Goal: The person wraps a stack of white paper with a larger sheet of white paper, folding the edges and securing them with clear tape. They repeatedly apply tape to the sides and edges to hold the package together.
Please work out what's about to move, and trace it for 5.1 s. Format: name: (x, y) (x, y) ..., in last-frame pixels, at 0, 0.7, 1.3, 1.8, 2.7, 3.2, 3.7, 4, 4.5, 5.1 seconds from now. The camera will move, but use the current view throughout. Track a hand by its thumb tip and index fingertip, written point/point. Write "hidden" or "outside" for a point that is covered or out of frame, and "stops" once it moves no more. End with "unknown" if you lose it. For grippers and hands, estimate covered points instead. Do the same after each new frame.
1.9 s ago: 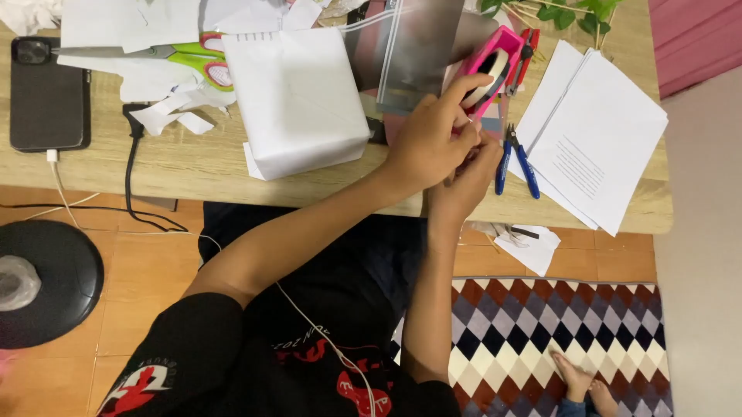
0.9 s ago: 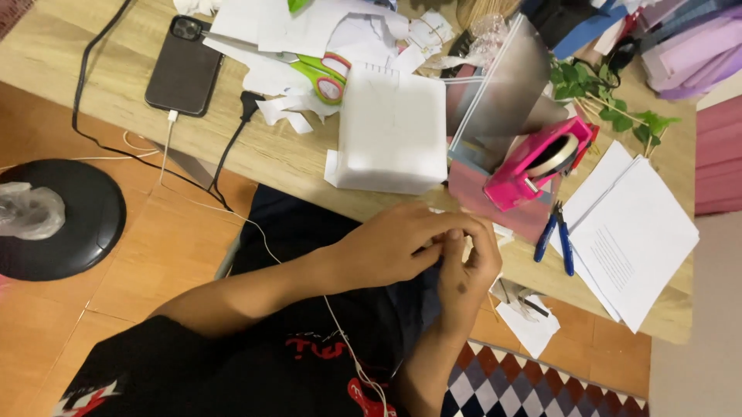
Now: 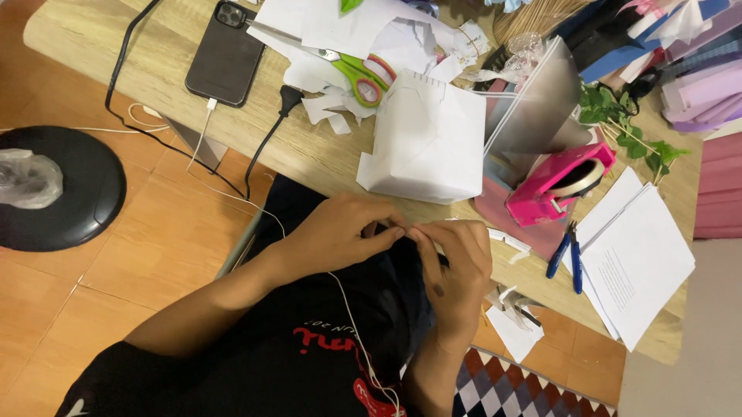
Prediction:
strip of clear tape: (408, 231) (415, 209) (408, 153) (428, 142) (444, 171) (434, 165) (426, 167) stops
left hand: (403, 230)/(409, 233) (399, 219)/(398, 168) (392, 167)/(387, 136) (407, 157)/(418, 129) (420, 211)/(419, 183) (414, 184)/(408, 213) (412, 185)/(401, 209) (411, 188)/(401, 208) (414, 188)/(410, 215) (415, 186)/(403, 212)
right hand: (412, 225)/(415, 228) (427, 194)/(460, 161) (417, 136)/(444, 96) (438, 127)/(459, 94) (468, 127)/(502, 92) (454, 138)/(469, 106) (437, 145)/(449, 114) stops

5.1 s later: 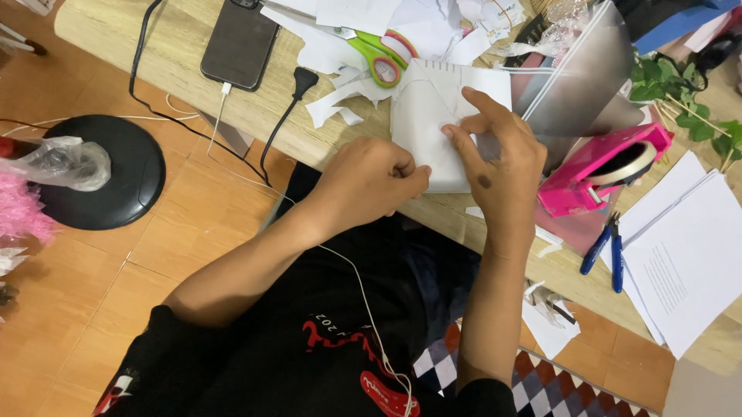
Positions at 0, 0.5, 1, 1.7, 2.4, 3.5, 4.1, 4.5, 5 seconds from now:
white paper-wrapped package: (443, 125) (452, 124) (453, 125) (458, 128) (468, 125) (486, 173) (505, 165) (480, 151) (479, 147)
left hand: (423, 172)/(411, 200) (424, 169)/(397, 208) (431, 133)/(440, 148) (446, 129)/(466, 98) (414, 186)/(451, 156) (442, 171)/(442, 138) (479, 211)/(517, 193) (502, 215)/(491, 213) (515, 200)/(501, 202)
right hand: (447, 125)/(466, 93) (447, 126)/(519, 75) (465, 120)/(494, 84) (481, 125)/(490, 99) (475, 178)/(601, 171) (435, 197)/(473, 201) (479, 221)/(512, 220) (491, 225)/(506, 224) (512, 212)/(526, 205)

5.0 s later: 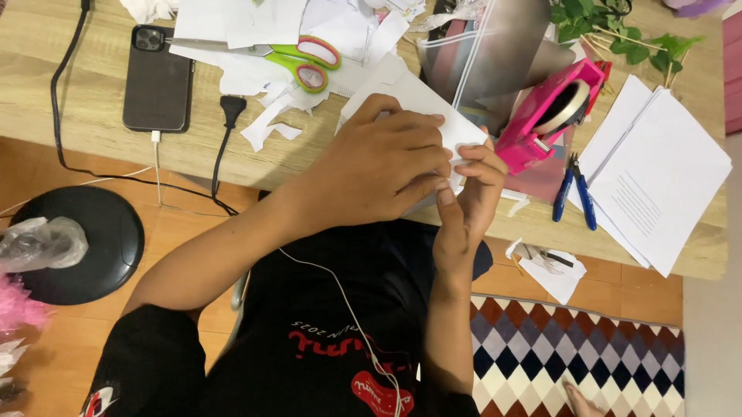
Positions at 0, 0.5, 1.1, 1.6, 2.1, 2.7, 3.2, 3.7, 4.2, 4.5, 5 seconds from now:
left hand: (446, 170)/(435, 175) (428, 216)/(451, 197) (444, 188)/(463, 166) (451, 187)/(468, 162) (452, 189)/(465, 163) (453, 188)/(461, 162) (453, 185)/(457, 159) (450, 184)/(449, 157) (450, 184)/(462, 164) stops
right hand: (447, 183)/(460, 172) (452, 184)/(464, 164) (575, 160)/(567, 144) (559, 138)/(545, 137) (522, 146)/(507, 160) (545, 170)/(522, 184) (520, 175)/(477, 193) (505, 182)/(470, 198) (503, 182)/(472, 206) (479, 191)/(469, 215) (473, 186)/(469, 199)

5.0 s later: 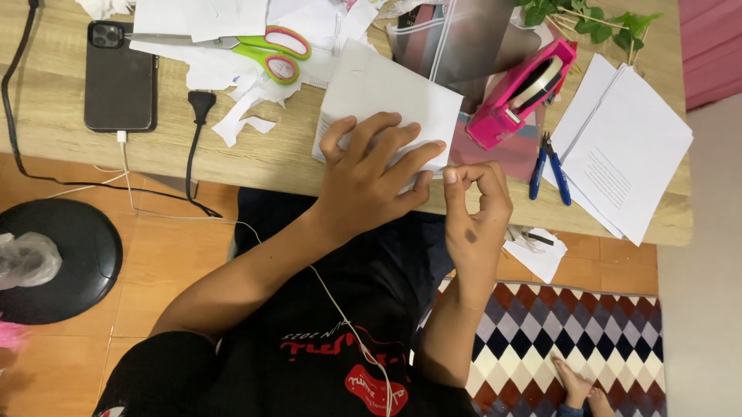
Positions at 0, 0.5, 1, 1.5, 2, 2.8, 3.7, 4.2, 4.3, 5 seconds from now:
white paper-wrapped package: (387, 111) (387, 113) (389, 115) (390, 110) (391, 108) (393, 106) (395, 109) (395, 76) stops
pink tape dispenser: (522, 94) (522, 94) (522, 94) (522, 94) (522, 94) (522, 94) (522, 94) (527, 91) (526, 98) (535, 104)
left hand: (430, 170)/(440, 148) (429, 173)/(439, 151) (429, 172)/(439, 155) (426, 173)/(443, 153) (425, 178)/(444, 151) (408, 171)/(447, 145) (418, 167)/(446, 149) (445, 165)/(450, 162) (503, 209)/(504, 214) (524, 117)/(542, 84)
right hand: (450, 167)/(448, 181) (451, 176)/(438, 188) (444, 183)/(434, 193) (439, 182)/(427, 189) (419, 186)/(409, 198) (442, 167)/(447, 160) (452, 152)/(458, 163) (515, 126)/(506, 130) (515, 128)/(504, 131) (497, 148)/(501, 169)

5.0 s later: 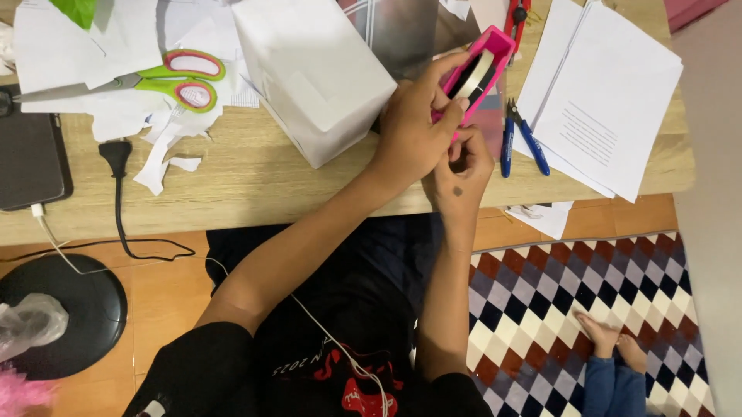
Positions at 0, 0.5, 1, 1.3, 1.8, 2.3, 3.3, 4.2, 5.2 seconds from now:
white paper-wrapped package: (315, 76) (315, 76) (315, 76) (315, 76) (312, 73) (309, 74) (305, 82) (297, 82) (307, 75)
pink tape dispenser: (473, 79) (454, 87) (403, 104) stops
strip of clear tape: hidden hidden (418, 172) (359, 191) (350, 156) (263, 109) (250, 81) (240, 80) hidden
left hand: (461, 99)/(471, 57) (426, 150)/(428, 103) (364, 224)/(369, 174) (345, 240)/(340, 175) (301, 171)/(263, 124) (268, 151)/(259, 122) (268, 154)/(276, 131) (266, 146)/(268, 134) (265, 147)/(249, 83)
right hand: (441, 137)/(450, 160) (433, 139)/(434, 138) (452, 187)/(456, 138) (377, 189)/(367, 179) (364, 146)/(351, 132) (275, 79)/(264, 95) (254, 41)/(255, 71) (242, 75)/(235, 74) (271, 30)/outside

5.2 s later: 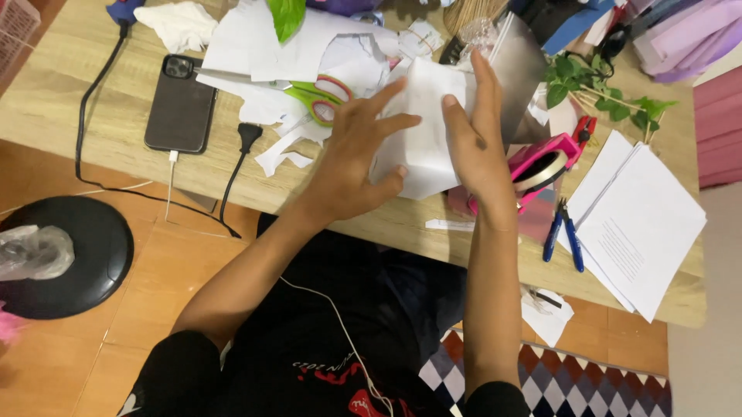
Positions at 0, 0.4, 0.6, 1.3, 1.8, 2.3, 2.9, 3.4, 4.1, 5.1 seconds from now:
white paper-wrapped package: (427, 127) (448, 154) (438, 158) (405, 157) (399, 137) stops
pink tape dispenser: (532, 171) (532, 171) (532, 171) (532, 171) (532, 171) (555, 176) (564, 178) (547, 179) (527, 181) (527, 181)
left hand: (402, 169)/(418, 121) (408, 222)/(426, 147) (426, 231)/(439, 154) (369, 61)/(376, 64) (432, 190)/(438, 152) (532, 200)/(516, 149) (523, 226)/(533, 180) (493, 217)/(521, 188) (459, 251)/(470, 232) (451, 259)/(454, 248)
right hand: (450, 94)/(476, 52) (497, 144)/(542, 103) (489, 175)/(522, 141) (449, 204)/(444, 192) (508, 216)/(511, 201) (511, 215)/(515, 207) (513, 213)/(511, 207) (507, 213)/(510, 206) (492, 257)/(435, 234) (511, 208)/(502, 208)

